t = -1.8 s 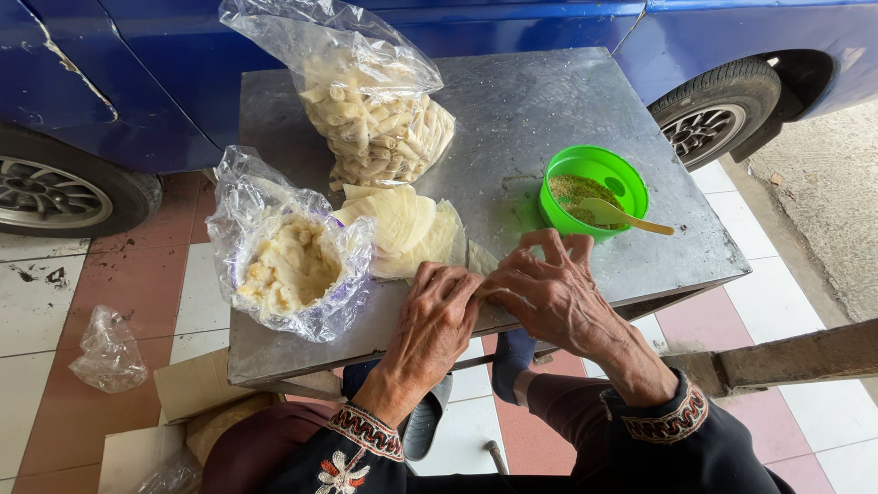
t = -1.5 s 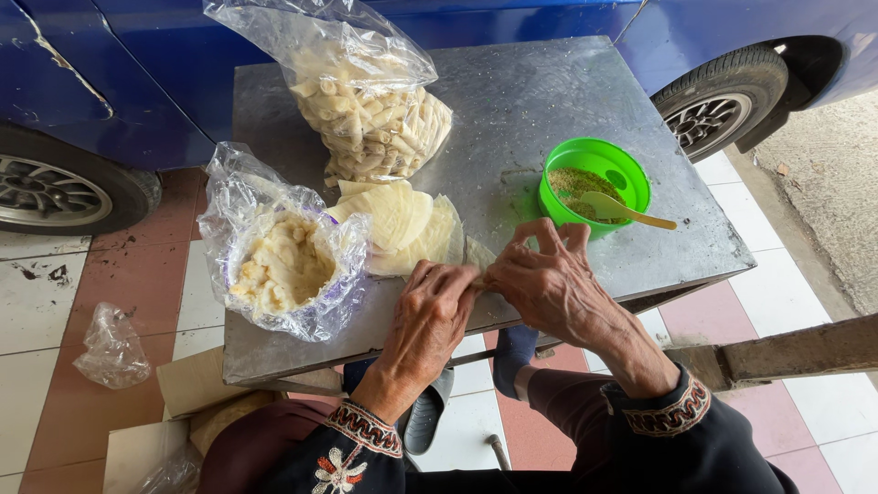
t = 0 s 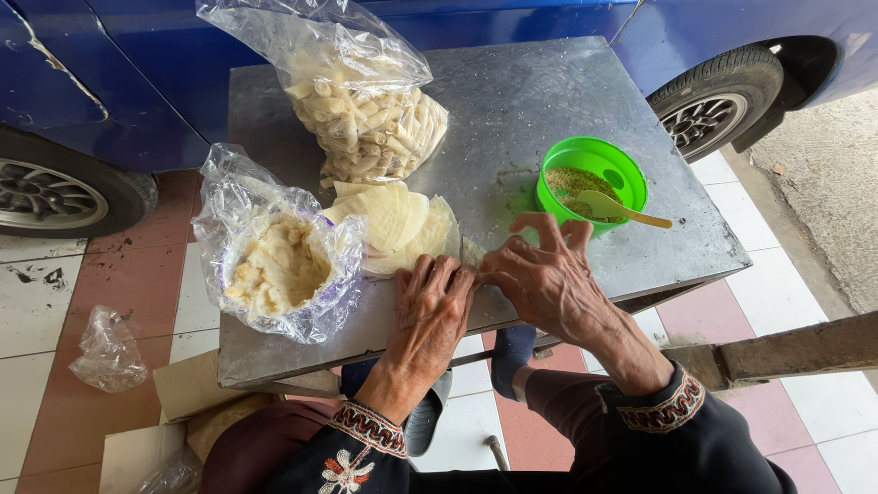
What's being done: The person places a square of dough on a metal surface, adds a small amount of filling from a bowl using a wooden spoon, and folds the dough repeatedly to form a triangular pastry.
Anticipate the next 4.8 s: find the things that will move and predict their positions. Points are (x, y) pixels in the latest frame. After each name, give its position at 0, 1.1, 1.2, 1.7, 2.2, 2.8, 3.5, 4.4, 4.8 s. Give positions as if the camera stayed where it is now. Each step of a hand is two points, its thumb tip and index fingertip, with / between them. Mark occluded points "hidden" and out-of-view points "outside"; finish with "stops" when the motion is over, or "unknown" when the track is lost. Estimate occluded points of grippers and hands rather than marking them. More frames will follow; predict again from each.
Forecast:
thin pale dough wrapper: (473, 261) (476, 259) (476, 258) (472, 256) (467, 250) (461, 238) (461, 262) (385, 48) hidden
left hand: (468, 293)/(470, 274) (467, 286)/(471, 257) (464, 288)/(471, 263) (465, 283)/(466, 268) (453, 290)/(461, 252) (442, 289)/(452, 233) (459, 271)/(453, 249) (415, 286)/(417, 262) (302, 307)/(369, 252)
right hand: (489, 284)/(484, 270) (492, 273)/(485, 255) (492, 271)/(483, 258) (493, 265)/(482, 249) (490, 270)/(476, 248) (479, 255)/(465, 226) (475, 276)/(467, 259) (397, 47)/(398, 59) (407, 230)/(403, 215)

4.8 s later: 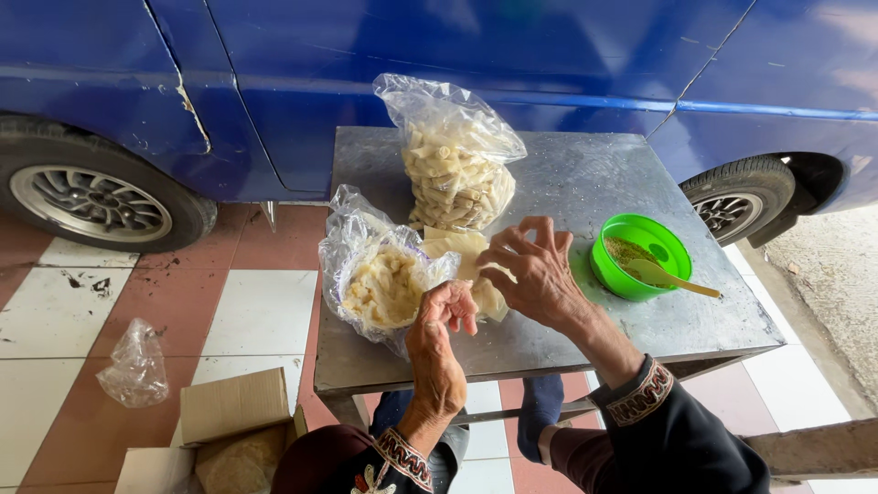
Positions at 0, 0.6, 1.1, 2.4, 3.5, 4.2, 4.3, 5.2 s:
thin pale dough wrapper: hidden (471, 270) (529, 266) (541, 334) hidden (558, 338) stops
left hand: (430, 321)/(468, 287) (427, 325)/(462, 286) (503, 321)/(474, 275) (539, 367)/(525, 343) (537, 365)/(524, 345) (555, 371)/(545, 347) stops
right hand: (485, 274)/(484, 261) (482, 270)/(474, 256) (552, 264)/(540, 279) (558, 359)/(548, 340) (432, 340)/(421, 299) (584, 331)/(556, 302) (574, 334)/(552, 305) (590, 324)/(545, 304)

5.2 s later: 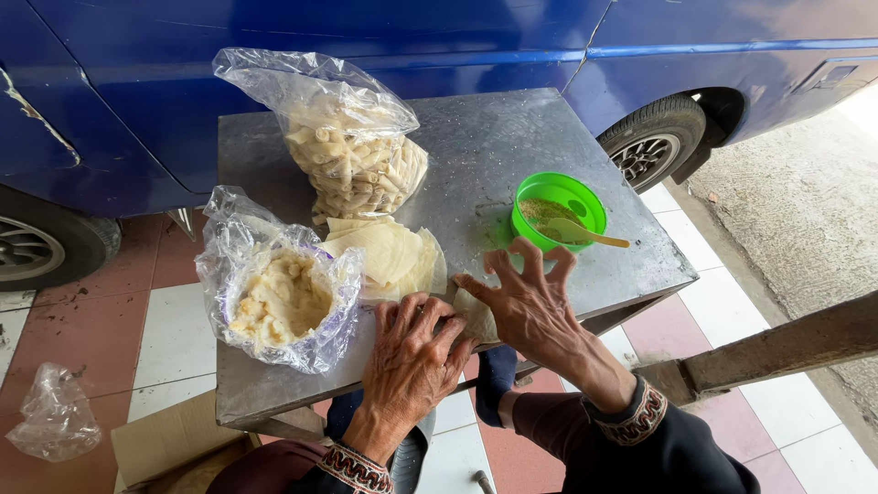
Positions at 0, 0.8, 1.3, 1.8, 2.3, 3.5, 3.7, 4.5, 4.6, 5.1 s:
small wooden spoon: (584, 233) (584, 233) (584, 233) (584, 233) (584, 233) (574, 229) (530, 268) (511, 302) (513, 300) (570, 233)
left hand: (470, 346)/(459, 324) (471, 347)/(462, 318) (474, 346)/(461, 321) (472, 344)/(459, 321) (466, 350)/(457, 316) (463, 344)/(442, 305) (466, 348)/(444, 313) (453, 340)/(442, 313) (452, 338)/(443, 318) (449, 338)/(450, 319)
right hand: (506, 291)/(459, 279) (525, 293)/(488, 277) (489, 300)/(484, 308) (480, 285)/(483, 293) (594, 250)/(619, 213) (617, 220)/(599, 230) (573, 259)/(556, 262) (545, 307)/(538, 296) (550, 304)/(547, 296) (571, 239)/(579, 222)

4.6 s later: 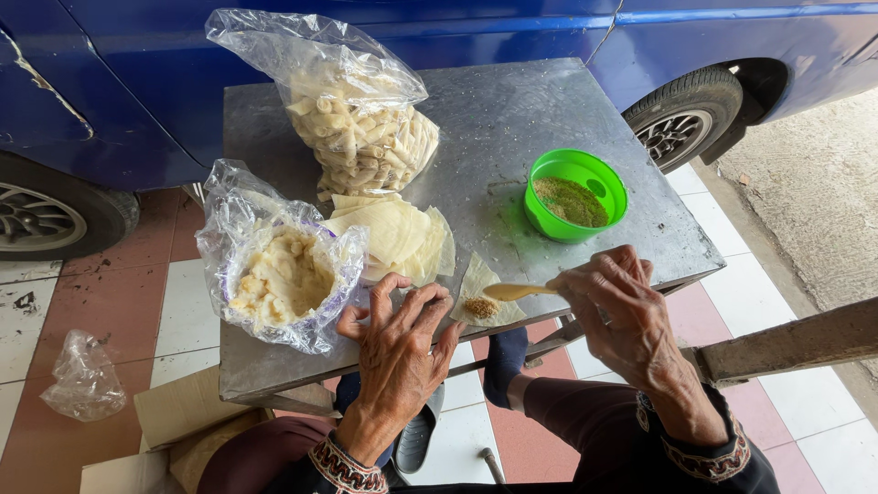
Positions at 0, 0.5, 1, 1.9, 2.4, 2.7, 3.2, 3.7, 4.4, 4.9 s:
small wooden spoon: (523, 290) (589, 219) stops
left hand: (456, 328)/(448, 306) (453, 327)/(455, 307) (454, 321)/(450, 316) (449, 328)/(439, 296) (461, 330)/(451, 301) (465, 319)/(454, 297) (461, 318)/(456, 297) (462, 321)/(464, 293) (469, 326)/(472, 289) (487, 341)/(477, 292)
right hand: (562, 295)/(560, 286) (590, 225)/(599, 206) (531, 321)/(530, 304) (514, 327)/(501, 308) (513, 319)/(504, 307) (507, 324)/(499, 310) (500, 318)/(495, 304) (500, 323)/(485, 298) (497, 319)/(494, 308) (499, 332)/(489, 316)

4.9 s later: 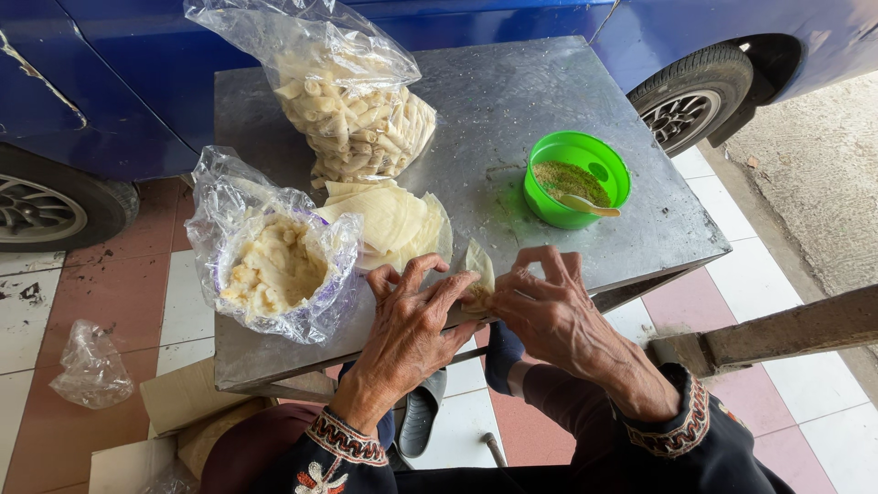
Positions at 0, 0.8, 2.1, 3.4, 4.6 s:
thin pale dough wrapper: (476, 281) (481, 274) (471, 266) (473, 256) (476, 252)
left hand: (487, 327)/(476, 277) (472, 290)/(479, 261) (466, 290)/(473, 262) (467, 285)/(468, 265) (459, 283)/(471, 256)
right hand: (499, 318)/(489, 302) (499, 288)/(499, 282) (487, 284)/(480, 270) (484, 273)/(478, 265) (489, 266)/(483, 252)

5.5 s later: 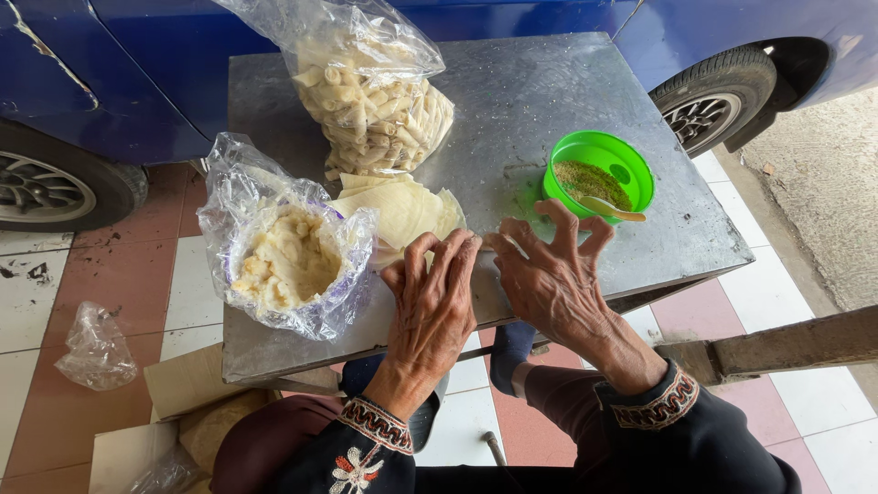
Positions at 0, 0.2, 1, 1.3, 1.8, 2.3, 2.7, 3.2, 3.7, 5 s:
thin pale dough wrapper: (484, 246) (480, 234) (464, 98) outside hidden hidden hidden hidden hidden hidden
thin pale dough wrapper: hidden hidden hidden hidden (408, 228) (411, 194) (415, 228) (441, 228) (464, 256) (533, 210)
left hand: (460, 284)/(471, 239) (460, 278)/(473, 236) (460, 292)/(462, 272) (464, 304)/(463, 279) (493, 354)/(482, 321) (464, 290)/(437, 245) (417, 247)/(416, 240) (475, 281)/(439, 251) (464, 260)/(450, 248) (407, 238)/(400, 222)
right hand: (503, 266)/(493, 242) (507, 261)/(486, 229) (469, 120)/(474, 107) outside (400, 242)/(395, 214) (430, 171)/(428, 192) (426, 234)/(431, 250) (470, 231)/(457, 244) (481, 248)/(470, 254) (581, 175)/(547, 187)

